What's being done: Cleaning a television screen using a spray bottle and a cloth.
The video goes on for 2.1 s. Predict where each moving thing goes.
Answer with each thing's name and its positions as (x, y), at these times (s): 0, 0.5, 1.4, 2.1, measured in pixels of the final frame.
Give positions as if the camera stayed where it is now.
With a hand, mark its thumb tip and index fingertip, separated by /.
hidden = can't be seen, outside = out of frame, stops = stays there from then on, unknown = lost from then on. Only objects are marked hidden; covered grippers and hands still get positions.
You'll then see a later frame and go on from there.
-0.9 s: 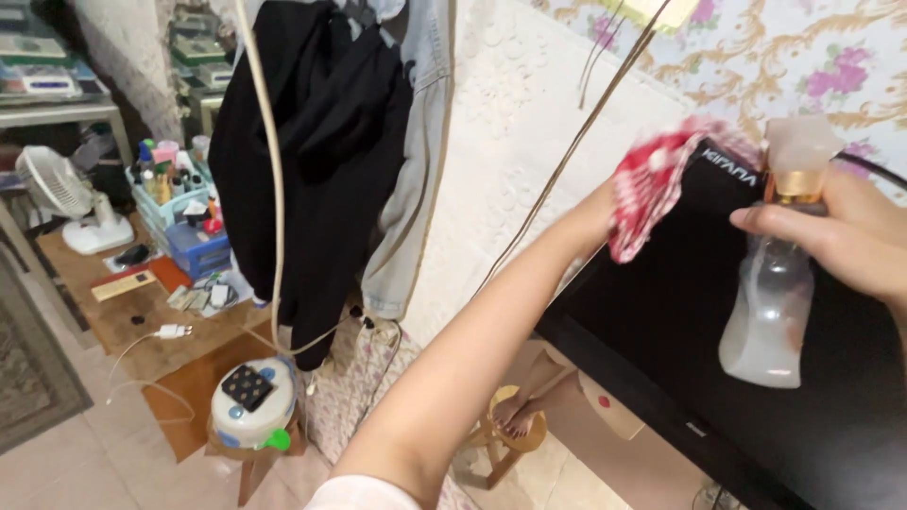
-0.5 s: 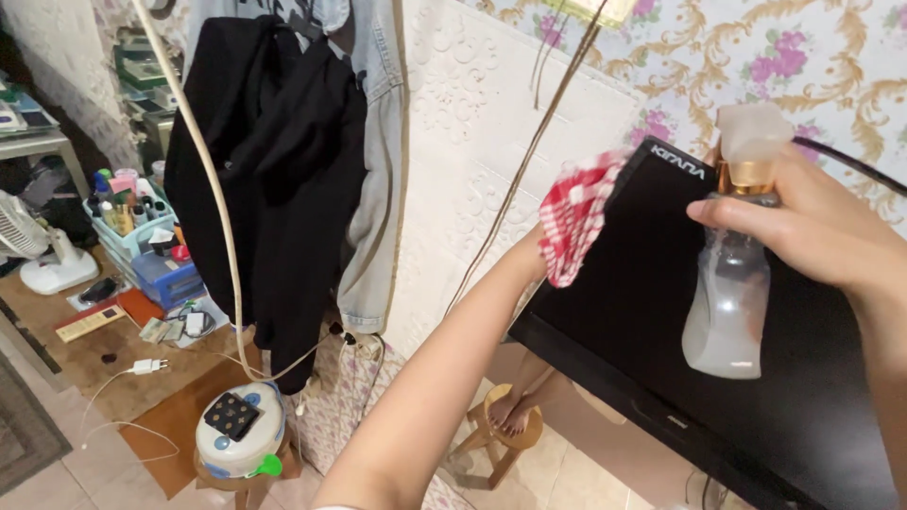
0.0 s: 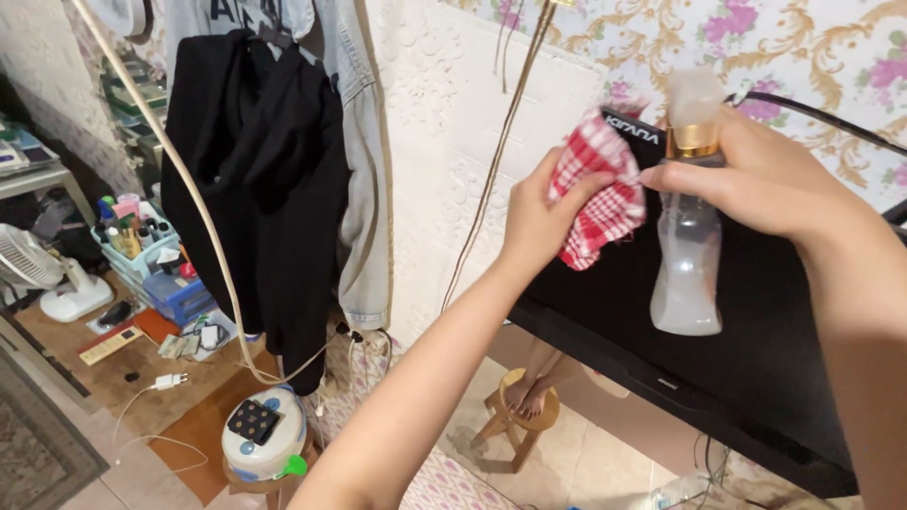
red and white checkered cloth: (599, 191) (536, 272) (530, 306) (581, 220)
left hand: (604, 178)/(597, 161) (529, 263)/(529, 251) (520, 294)/(518, 274) (576, 203)/(571, 188)
right hand: (653, 182)/(678, 163) (645, 182)/(674, 158) (653, 178)/(678, 162) (651, 178)/(684, 141)

